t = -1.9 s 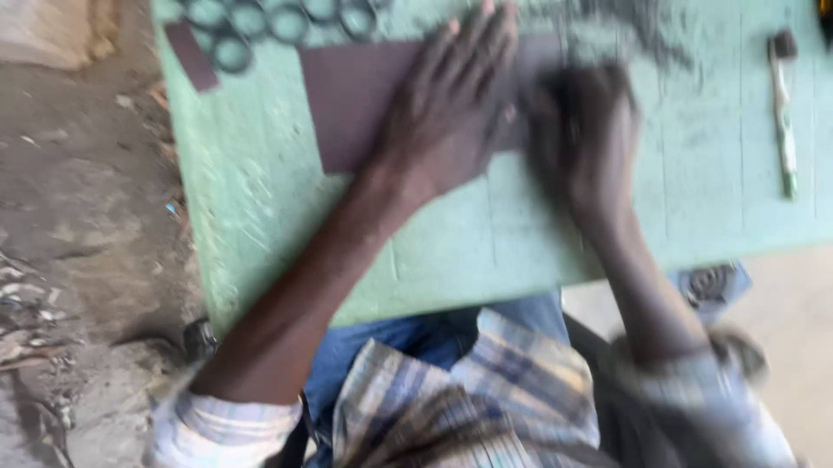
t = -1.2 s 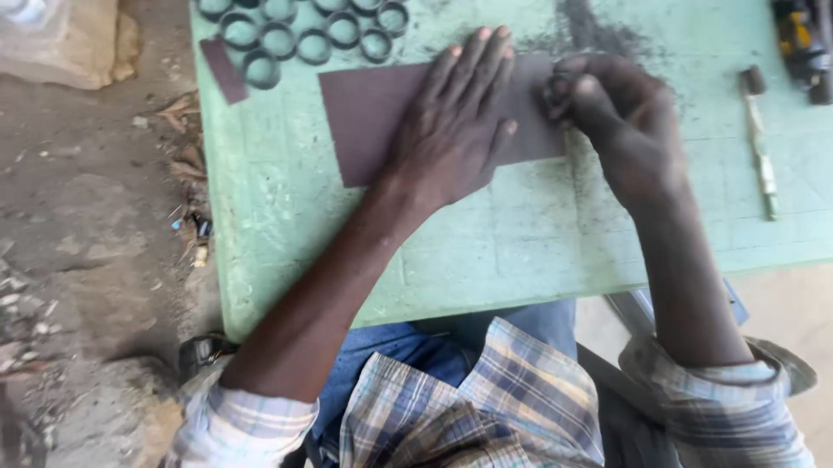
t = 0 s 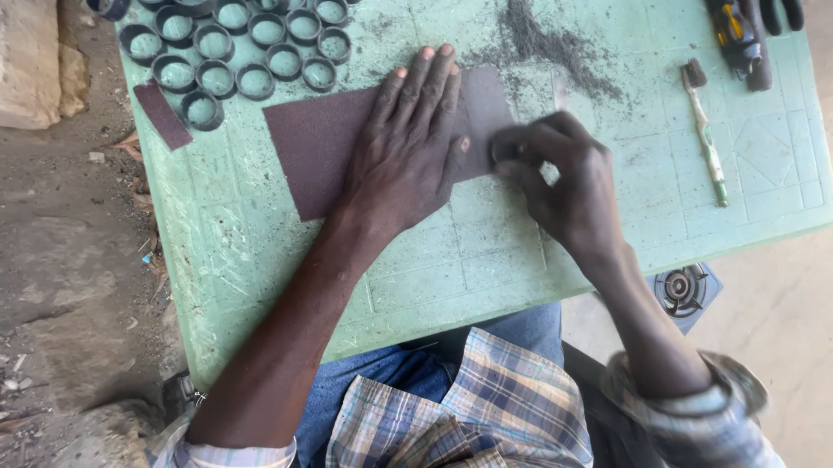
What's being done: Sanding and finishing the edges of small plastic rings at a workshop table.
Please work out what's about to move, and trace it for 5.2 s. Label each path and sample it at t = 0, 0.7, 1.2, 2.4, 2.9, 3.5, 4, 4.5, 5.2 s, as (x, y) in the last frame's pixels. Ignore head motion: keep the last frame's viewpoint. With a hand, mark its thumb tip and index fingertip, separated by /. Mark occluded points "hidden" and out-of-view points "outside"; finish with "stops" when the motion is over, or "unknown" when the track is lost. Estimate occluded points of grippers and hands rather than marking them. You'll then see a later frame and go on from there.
black plastic ring: (502, 152) (486, 60) (491, 95) (478, 81) (498, 152) (494, 151) (492, 151) hidden hidden
right hand: (499, 168)/(497, 142) (515, 68)/(483, 45) (484, 102)/(485, 77) (500, 107)/(474, 84) (513, 167)/(491, 146) (489, 99)/(480, 88) (502, 151)/(490, 141) (488, 96)/(490, 90) (487, 116)/(488, 99)

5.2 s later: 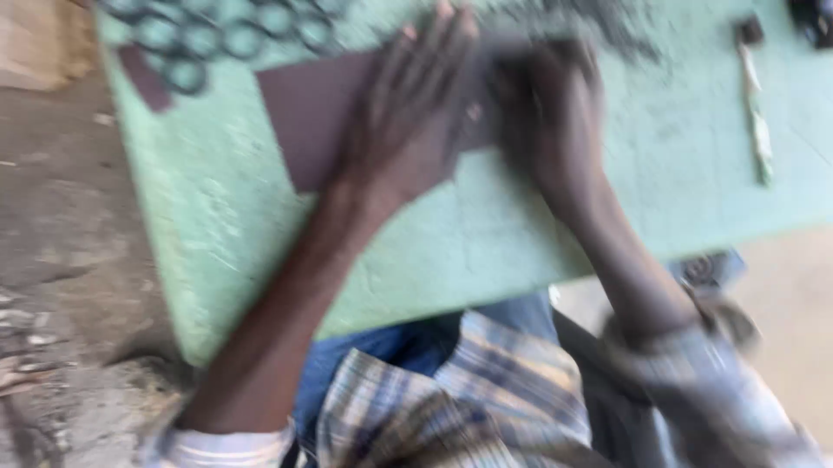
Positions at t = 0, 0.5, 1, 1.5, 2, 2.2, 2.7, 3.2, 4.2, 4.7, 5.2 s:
black plastic ring: hidden (500, 71) (496, 32) (509, 99) (540, 74) (555, 83) (560, 77) (555, 85) (556, 89) (573, 132) (560, 113)
right hand: (505, 85)/(507, 66) (541, 71)/(530, 17) (514, 64)/(506, 43) (515, 102)/(515, 99) (566, 66)/(545, 48) (592, 67)/(556, 58) (602, 51)/(552, 61) (590, 64)/(551, 62) (581, 76)/(575, 54) (595, 102)/(592, 80) (548, 113)/(571, 102)

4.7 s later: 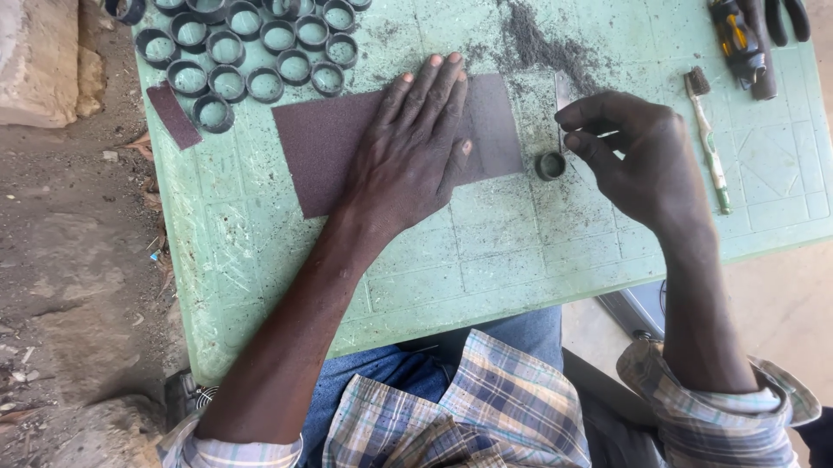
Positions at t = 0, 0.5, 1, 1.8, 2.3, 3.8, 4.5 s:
black plastic ring: (551, 165) (538, 149) (503, 150) hidden hidden (502, 138) (498, 179)
right hand: (568, 139)/(565, 120) (527, 148)/(547, 139) (510, 159)/(520, 143) (496, 132)/(494, 103) (504, 136)/(494, 132) (515, 141)/(526, 110) (499, 180)/(493, 172)

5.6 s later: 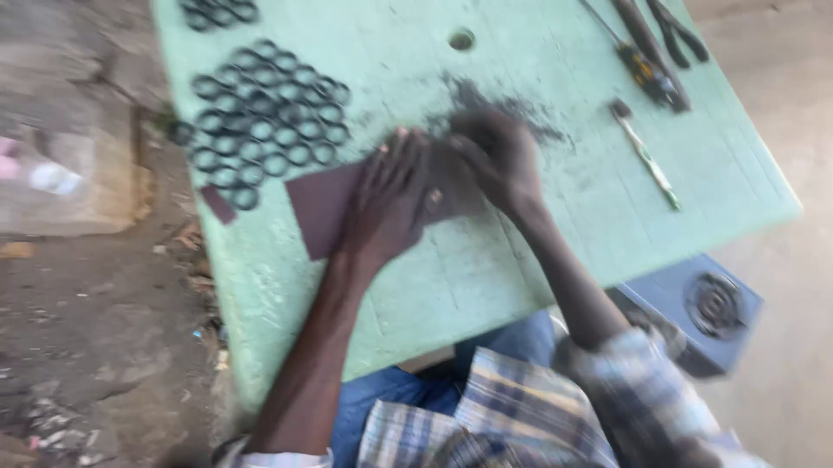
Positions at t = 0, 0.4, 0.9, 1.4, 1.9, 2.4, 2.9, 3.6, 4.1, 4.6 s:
black plastic ring: hidden hidden (475, 150) (446, 153) (452, 164) (471, 192) (465, 189) (455, 181) (457, 190) (461, 185)
thin metal blade: hidden hidden hidden (497, 151) (475, 175) (472, 196) (461, 198) (460, 196) stops
left hand: (437, 189)/(421, 141) (485, 191)/(484, 140) (480, 172)/(483, 134) (450, 173)/(449, 136) (453, 186)/(453, 147) (464, 198)/(479, 175) (464, 200)/(470, 172) (462, 197)/(461, 160) (456, 190)/(466, 186) (458, 191)/(463, 177)
right hand: (453, 145)/(455, 125) (483, 171)/(489, 140) (511, 168)/(517, 176) (508, 167)/(520, 175) (493, 180)/(486, 205) (478, 200)/(481, 226) (478, 196)/(478, 212) (473, 198)/(476, 222) (461, 189)/(474, 198) (465, 194)/(478, 221)

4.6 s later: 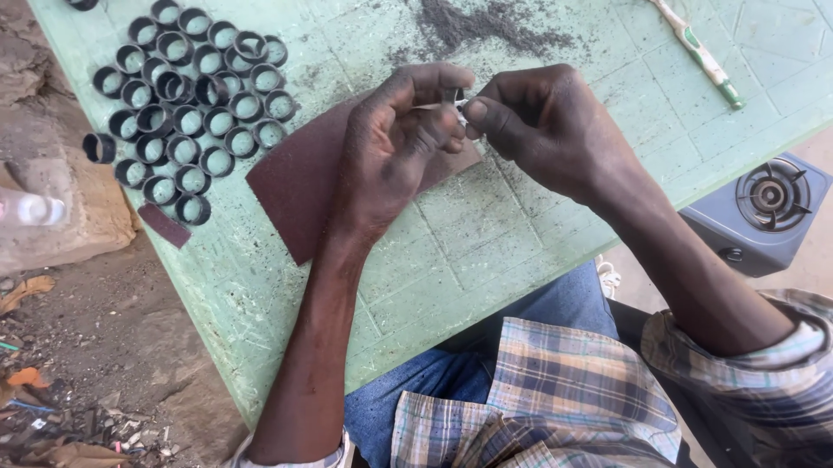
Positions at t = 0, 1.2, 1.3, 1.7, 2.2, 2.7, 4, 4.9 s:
thin metal blade: (462, 110) (466, 117) (466, 114) (465, 111) (470, 113) (470, 108) (468, 115) (476, 125)
left hand: (456, 115)/(463, 91) (465, 120)/(468, 87) (459, 116)/(468, 97) (458, 111)/(464, 89) (460, 123)/(474, 101) (464, 124)/(469, 94) (451, 123)/(470, 107) (470, 131)/(472, 101)
right hand: (469, 115)/(495, 148) (476, 119)/(490, 146) (479, 111)/(488, 128) (475, 109)/(493, 132) (479, 111)/(489, 126) (479, 118)/(500, 145) (478, 110)/(498, 132) (487, 121)/(500, 142)

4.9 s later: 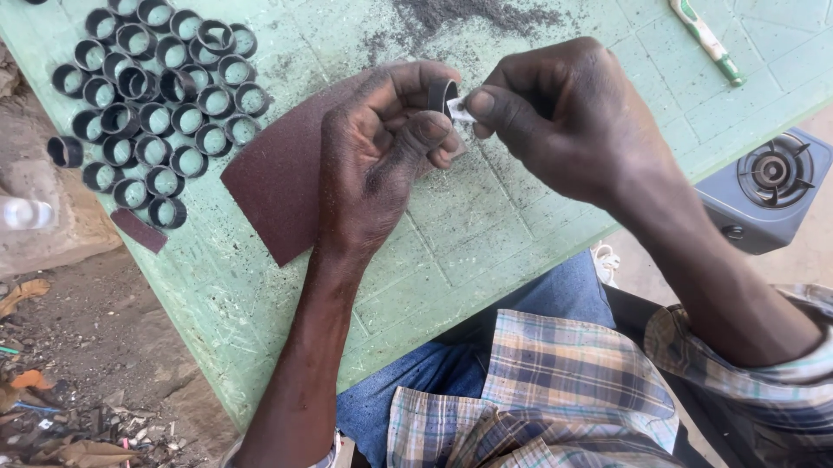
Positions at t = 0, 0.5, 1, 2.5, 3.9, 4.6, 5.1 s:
black plastic ring: (442, 100) (441, 94) (426, 83) (445, 102) (439, 103) (439, 97) (452, 101)
thin metal blade: (459, 110) (458, 119) (494, 13) hidden (456, 112) (460, 110) (462, 117)
left hand: (451, 118)/(453, 85) (448, 115)/(447, 83) (440, 104)/(429, 60) (457, 129)/(455, 82) (437, 112)/(451, 89) (452, 121)/(444, 65) (460, 122)/(452, 88)
right hand: (471, 105)/(487, 129) (471, 118)/(487, 159) (500, 35)/(500, 61) (468, 85)/(473, 101) (466, 102)/(478, 131) (473, 117)/(489, 151) (470, 114)/(482, 142)

